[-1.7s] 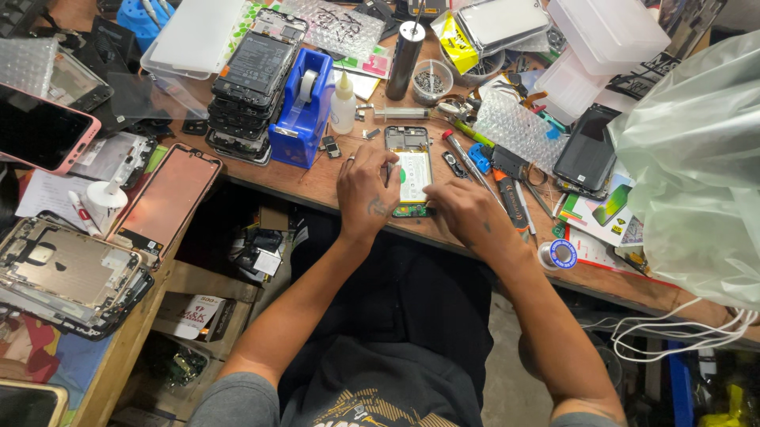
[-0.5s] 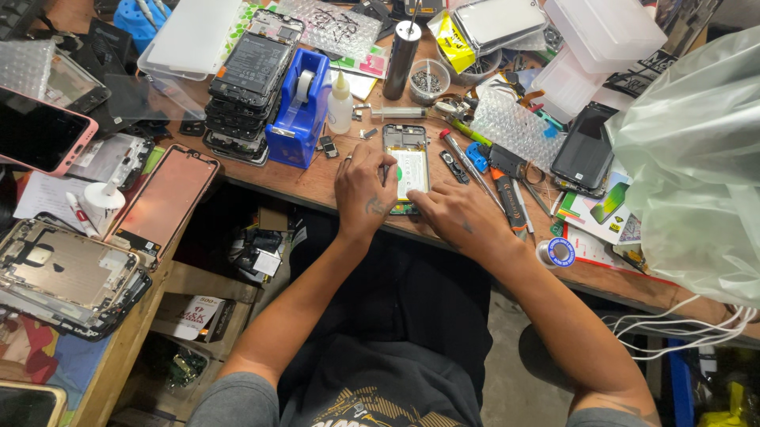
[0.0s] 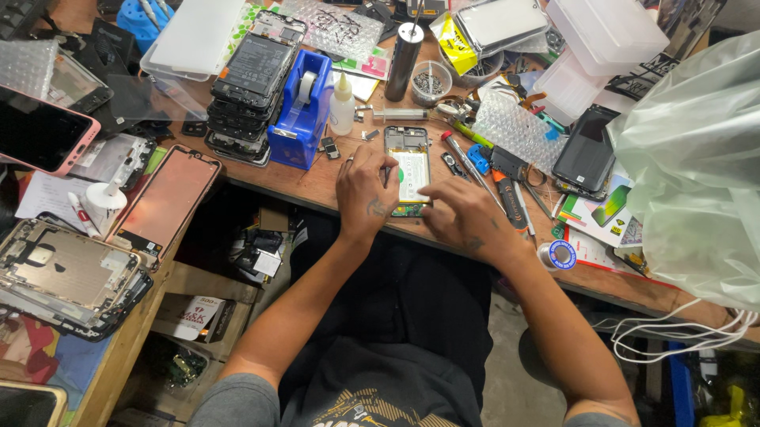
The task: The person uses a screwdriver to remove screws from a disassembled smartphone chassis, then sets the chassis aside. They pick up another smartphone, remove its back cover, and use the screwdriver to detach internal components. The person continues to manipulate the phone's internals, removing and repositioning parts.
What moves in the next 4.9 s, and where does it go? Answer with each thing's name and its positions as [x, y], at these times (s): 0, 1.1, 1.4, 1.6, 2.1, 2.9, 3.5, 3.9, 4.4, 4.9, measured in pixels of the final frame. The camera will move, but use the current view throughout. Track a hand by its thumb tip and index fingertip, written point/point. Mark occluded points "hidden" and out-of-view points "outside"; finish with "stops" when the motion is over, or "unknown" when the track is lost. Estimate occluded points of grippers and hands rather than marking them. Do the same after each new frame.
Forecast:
small green circuit board: [407, 210] [407, 210] [407, 210] [407, 210] [405, 209] [416, 205] [418, 192] [429, 184] [375, 153] [332, 180]
left hand: [396, 169]/[391, 166] [396, 172]/[390, 168] [396, 171]/[390, 167] [396, 170]/[390, 167] [399, 169]/[394, 167] [402, 202]/[398, 198] [403, 211]/[401, 198] [395, 190]/[394, 186] [391, 200]/[385, 198] [392, 197]/[388, 195]
right hand: [425, 212]/[423, 192] [412, 223]/[408, 206] [413, 223]/[408, 207] [414, 222]/[410, 208] [411, 217]/[413, 208] [436, 197]/[434, 182] [436, 196]/[440, 191] [446, 190]/[451, 183] [381, 162]/[386, 155] [386, 162]/[380, 150]

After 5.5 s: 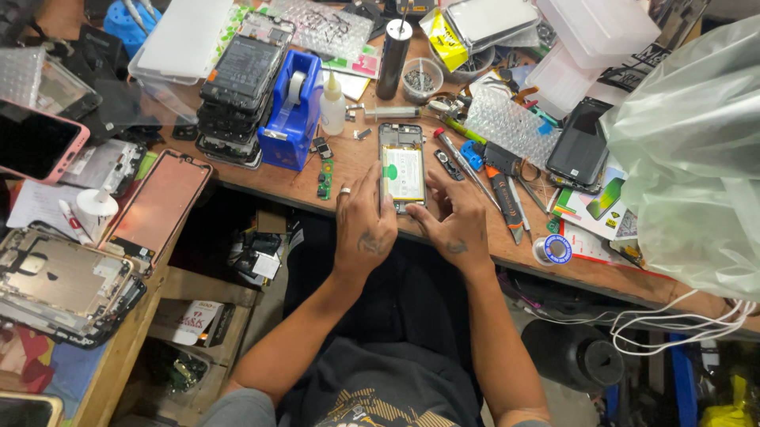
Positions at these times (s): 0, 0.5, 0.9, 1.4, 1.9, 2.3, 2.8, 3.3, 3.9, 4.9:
opened smartphone chassis: [403, 168] [405, 163] [415, 178] [416, 160] [414, 170] [413, 171] [409, 172] [404, 181] [402, 182] [392, 184]
white phone battery with green pull tab: [404, 173] [404, 169] [406, 180] [409, 158] [410, 166] [407, 166] [405, 167] [404, 178] [400, 178] [393, 181]
left hand: [385, 198]/[375, 164] [393, 179]/[376, 152] [388, 158]/[377, 130] [396, 165]/[403, 153] [403, 170]/[404, 156] [402, 170]/[400, 158] [406, 168]/[399, 157] [407, 168]/[402, 142] [401, 167]/[398, 144] [387, 167]/[393, 136]
right hand: [409, 207]/[432, 174] [422, 207]/[448, 169] [464, 187]/[484, 152] [456, 190]/[471, 160] [423, 168]/[430, 144] [420, 159]/[419, 152] [418, 169]/[420, 150] [423, 156]/[428, 156] [413, 181]/[418, 159] [411, 168]/[414, 164]

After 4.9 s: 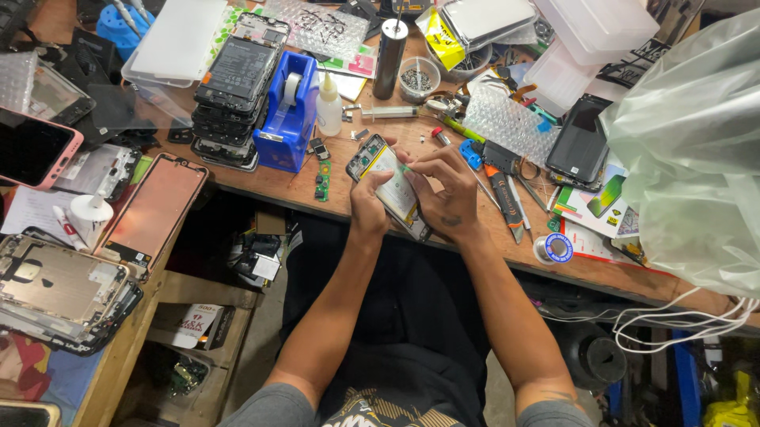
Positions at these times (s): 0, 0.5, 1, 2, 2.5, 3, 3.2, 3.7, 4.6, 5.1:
opened smartphone chassis: [391, 187] [391, 185] [392, 190] [396, 195] [396, 199] [402, 194] [402, 193] [393, 179] [324, 177] [351, 185]
white phone battery with green pull tab: [392, 185] [395, 183] [395, 186] [398, 192] [397, 194] [403, 188] [402, 188] [409, 181] [367, 284] hidden
left hand: [385, 171]/[391, 139] [372, 145]/[396, 137] [380, 145]/[400, 144] [399, 154]/[408, 148] [397, 162]/[419, 156] [362, 141]/[410, 150] [361, 143]/[405, 149] [360, 149]/[396, 147] [235, 175]/[287, 128] [278, 166]/[326, 135]
right hand: [410, 171]/[413, 168] [409, 169]/[414, 166] [414, 171]/[416, 176] [409, 185]/[430, 188] [415, 191]/[430, 206] [417, 190]/[429, 186] [409, 196]/[426, 171] [415, 191]/[420, 186] [378, 287]/[369, 260] [328, 270]/[322, 245]

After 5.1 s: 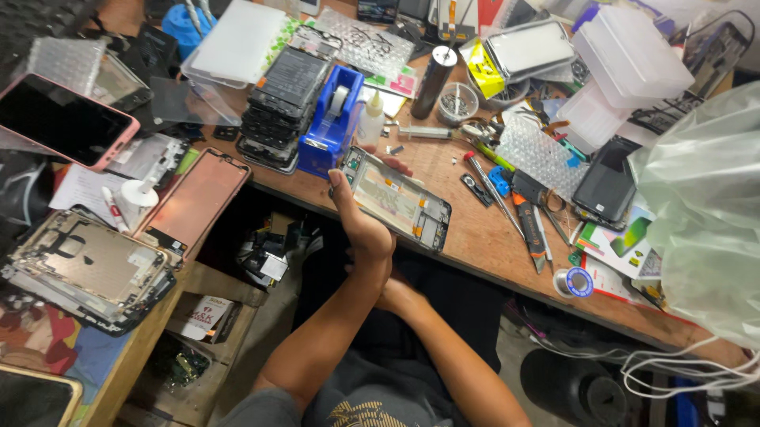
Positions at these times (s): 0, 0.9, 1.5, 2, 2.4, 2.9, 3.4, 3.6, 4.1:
opened smartphone chassis: [393, 199] [457, 177] [447, 178] [448, 181] [450, 178] [462, 181] [460, 185] [461, 185] [453, 179]
left hand: [328, 173]/[375, 149] [398, 172]/[421, 158] [450, 163]/[452, 154] [451, 166]/[447, 164] [451, 163]/[447, 159] [478, 210]/[462, 166] [458, 197]/[461, 170] [459, 188]/[460, 173] [450, 178]/[444, 164]
right hand: [347, 278]/[344, 253] [494, 186]/[505, 164] [455, 182]/[472, 162] [470, 171]/[474, 173] [464, 182]/[465, 182] [466, 180]/[464, 177] [477, 174]/[480, 160] [482, 174]/[485, 171] [485, 181]/[488, 181]

